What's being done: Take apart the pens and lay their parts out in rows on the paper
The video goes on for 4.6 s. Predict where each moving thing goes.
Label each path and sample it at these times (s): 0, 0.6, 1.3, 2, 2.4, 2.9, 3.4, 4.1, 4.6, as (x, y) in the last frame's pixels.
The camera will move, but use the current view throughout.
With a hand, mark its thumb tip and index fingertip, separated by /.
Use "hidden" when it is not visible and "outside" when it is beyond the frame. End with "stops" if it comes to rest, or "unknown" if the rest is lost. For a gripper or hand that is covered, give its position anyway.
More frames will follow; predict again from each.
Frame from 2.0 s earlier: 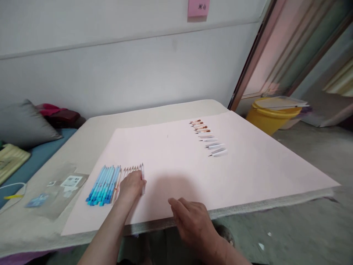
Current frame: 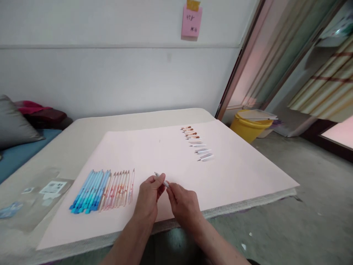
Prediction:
left hand: (164, 175)/(165, 180) (162, 174)/(163, 173) (160, 173)/(161, 173) (161, 174)/(160, 176) (159, 173)/(158, 175) (159, 172)/(158, 174) (157, 172)/(155, 174) (153, 171)/(152, 174) (157, 173)/(156, 175)
right hand: (170, 189)/(168, 190) (172, 186)/(175, 194) (176, 182)/(172, 190) (175, 184)/(173, 190) (175, 184)/(174, 187) (179, 180)/(175, 187) (176, 183)/(175, 186) (175, 194)/(177, 188) (176, 183)/(176, 189)

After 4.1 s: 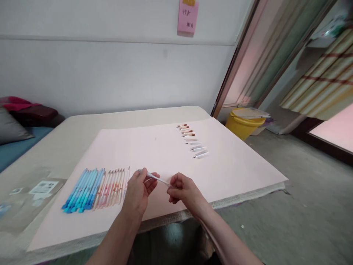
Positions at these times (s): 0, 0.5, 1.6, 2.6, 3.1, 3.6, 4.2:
white and lilac pen: (159, 180) (161, 178) (164, 177) (168, 183) (169, 181) (166, 179) (174, 185)
left hand: (148, 169)/(147, 171) (152, 170)/(151, 173) (160, 173)/(159, 175) (169, 180)/(166, 181) (171, 181)/(171, 180) (168, 178)/(168, 180) (169, 179)/(169, 181)
right hand: (170, 190)/(172, 184) (171, 180)/(171, 185) (174, 180)/(174, 183) (181, 181)/(176, 178) (172, 182)/(171, 179) (169, 185)/(167, 176) (179, 190)/(172, 180)

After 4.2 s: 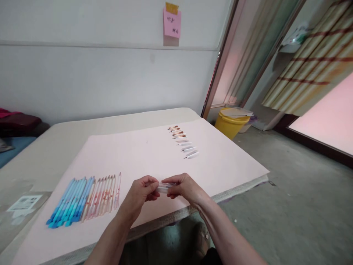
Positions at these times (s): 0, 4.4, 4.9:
white and lilac pen: (164, 188) (196, 163) (196, 163)
left hand: (159, 182)/(159, 184) (157, 193)/(153, 198) (148, 203)/(147, 206)
right hand: (169, 192)/(162, 182) (155, 228)/(146, 217) unknown

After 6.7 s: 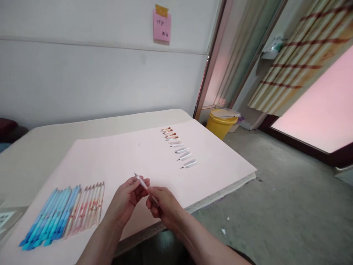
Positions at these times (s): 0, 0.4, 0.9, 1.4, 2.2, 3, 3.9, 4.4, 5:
white and pink pen: (146, 188) (144, 187) (143, 189) (143, 189) (144, 188) (144, 188) (143, 187) (142, 186) (136, 184)
left hand: (141, 179)/(143, 178) (139, 178)/(141, 181) (137, 180)/(137, 180) (137, 180)/(135, 182) (139, 180)/(138, 181) (139, 180)/(139, 182) (136, 179)/(135, 179) (131, 177)/(128, 179) (124, 177)/(122, 179)
right hand: (149, 187)/(147, 195) (146, 191)/(147, 200) (147, 190)/(151, 201) (149, 194)/(152, 201) (148, 192)/(148, 195) (148, 190)/(149, 197) (148, 189)/(149, 198) (150, 193)/(146, 194) (155, 190)/(150, 187)

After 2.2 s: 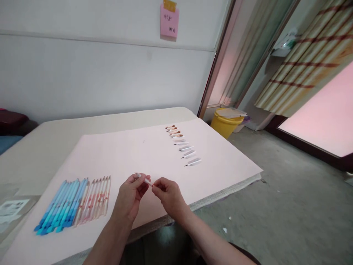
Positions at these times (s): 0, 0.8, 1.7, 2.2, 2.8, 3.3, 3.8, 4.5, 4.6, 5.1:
white and pink pen: (149, 183) (150, 183) (149, 183) (147, 182) (141, 179) (148, 180) (154, 173) (149, 178) (149, 178) (151, 183)
left hand: (145, 176)/(144, 176) (146, 175)/(146, 177) (142, 174)/(141, 174) (138, 172)/(135, 174) (131, 172)/(128, 173) (138, 172)/(135, 174) (138, 172)/(136, 172) (148, 176)/(147, 175) (148, 176)/(147, 175) (151, 180)/(149, 180)
right hand: (154, 187)/(154, 190) (154, 185)/(155, 192) (154, 185)/(154, 193) (156, 188)/(152, 189) (161, 186)/(155, 183) (162, 185)/(160, 188) (168, 177)/(167, 179) (162, 183)/(160, 188) (162, 183)/(160, 189) (168, 177)/(164, 178)

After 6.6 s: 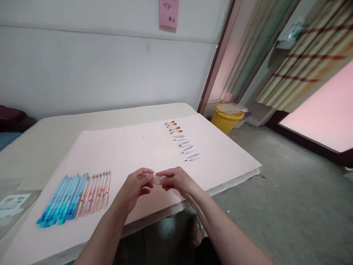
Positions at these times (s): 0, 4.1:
white and pink pen: (159, 179) (155, 120)
left hand: (153, 175)/(154, 174) (155, 189)/(157, 189)

